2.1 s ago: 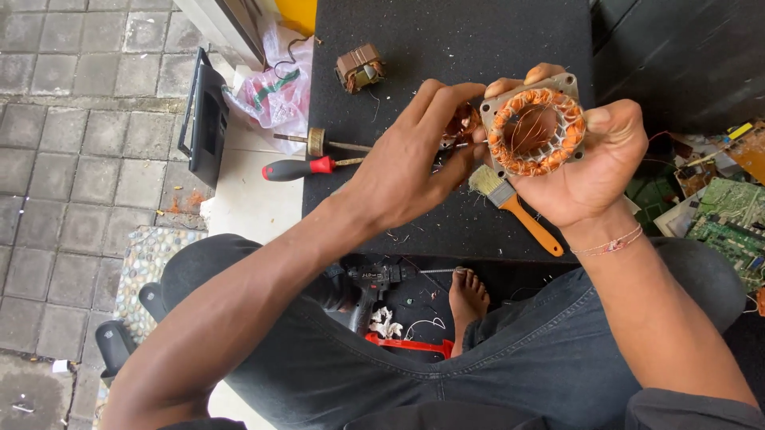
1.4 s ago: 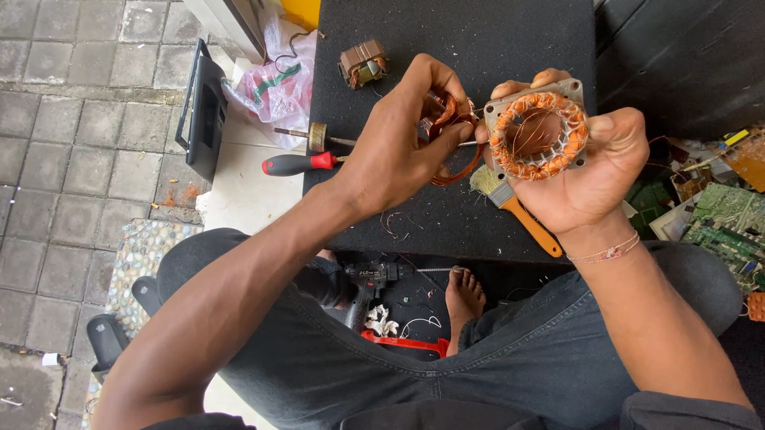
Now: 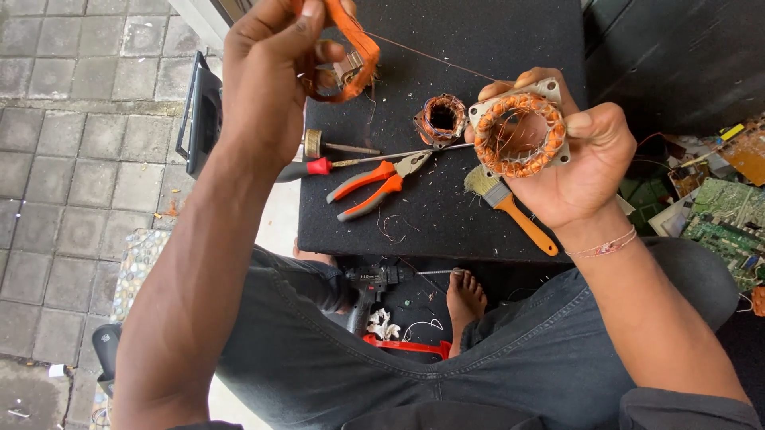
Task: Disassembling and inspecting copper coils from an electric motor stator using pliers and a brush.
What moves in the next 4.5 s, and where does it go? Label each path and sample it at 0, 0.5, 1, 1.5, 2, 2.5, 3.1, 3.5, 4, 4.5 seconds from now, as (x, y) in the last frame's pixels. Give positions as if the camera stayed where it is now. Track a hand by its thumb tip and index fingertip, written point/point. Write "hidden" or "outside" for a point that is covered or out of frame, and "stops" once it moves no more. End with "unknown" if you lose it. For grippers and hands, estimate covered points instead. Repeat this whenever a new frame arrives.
large square motor stator with copper windings: (520, 130) (592, 87) (626, 66) (556, 73) (474, 103) (399, 185) (400, 201) (451, 165) (515, 117) (512, 113)
loose loop of copper wire: (341, 50) (247, 11) (403, 166) (476, 236) (500, 193) (382, 37) (358, 37) (362, 46) (408, 121) (451, 155)
left hand: (319, 9)/(332, 7) outside (418, 146)/(437, 146) (496, 236)/(533, 238) (519, 208)/(578, 146) (374, 14)/(366, 34) (359, 12)/(353, 17) (345, 45)/(335, 17) (390, 126)/(383, 107) (420, 196)/(423, 193)
right hand: (578, 125)/(527, 84) (651, 82)/(586, 46) (677, 67)/(623, 38) (583, 66)/(582, 57) (477, 115)/(496, 76) (409, 191)/(401, 152) (416, 205)/(398, 167) (491, 151)/(451, 116) (556, 99)/(484, 99) (548, 96)/(511, 93)

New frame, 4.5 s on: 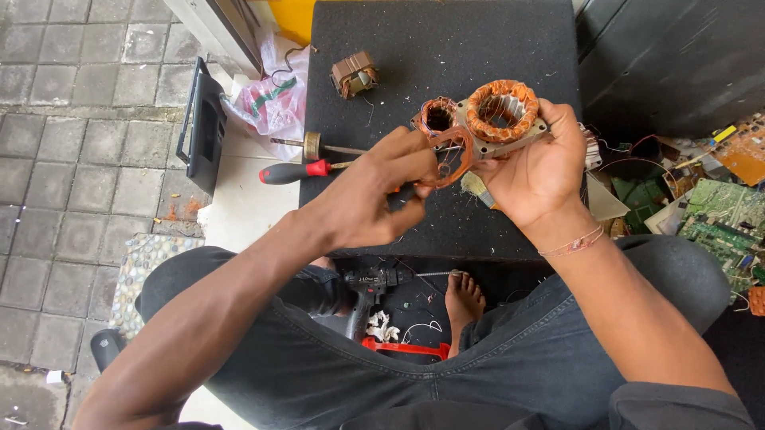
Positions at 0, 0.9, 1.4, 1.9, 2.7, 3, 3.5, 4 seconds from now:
large square motor stator with copper windings: (502, 117) (501, 121) (512, 112) (577, 84) (526, 96) (552, 85) (563, 86) (556, 93)
loose loop of copper wire: (442, 158) (444, 159) (444, 150) (445, 137) (414, 174) (407, 165) (397, 127) (376, 96)
left hand: (413, 198)/(415, 195) (466, 151)/(442, 174) (451, 165)/(437, 175) (430, 175)/(440, 171) (422, 165)/(414, 193) (405, 132)/(402, 161) (389, 98)/(396, 124) (382, 103)/(377, 110)
right hand: (537, 101)/(500, 99) (545, 110)/(502, 96) (551, 98)/(509, 98) (617, 75)/(571, 59) (568, 83)/(526, 79) (593, 78)/(551, 60) (606, 79)/(556, 63) (609, 84)/(553, 66)

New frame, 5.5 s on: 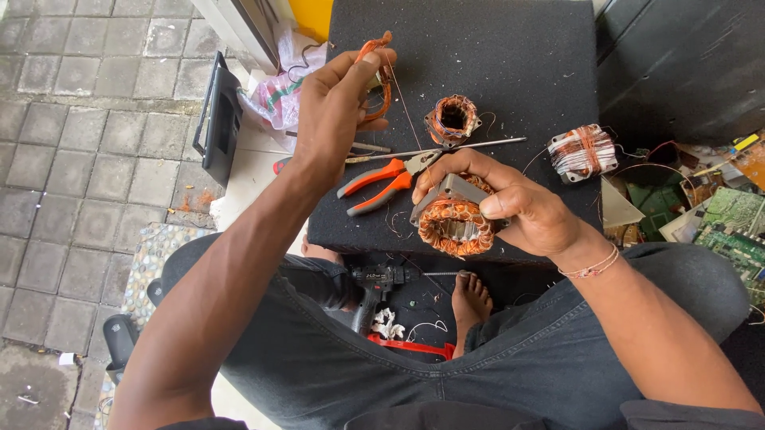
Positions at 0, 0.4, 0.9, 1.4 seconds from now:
large square motor stator with copper windings: (455, 216) (454, 213) (541, 108) (534, 107)
loose loop of copper wire: (374, 81) (363, 69) (370, 71) (447, 161)
left hand: (373, 57)/(396, 54) (368, 49)/(386, 47) (371, 79)/(382, 90) (453, 179)/(444, 179)
right hand: (487, 212)/(430, 186) (483, 204)/(425, 181) (589, 102)/(533, 76) (562, 93)/(552, 91)

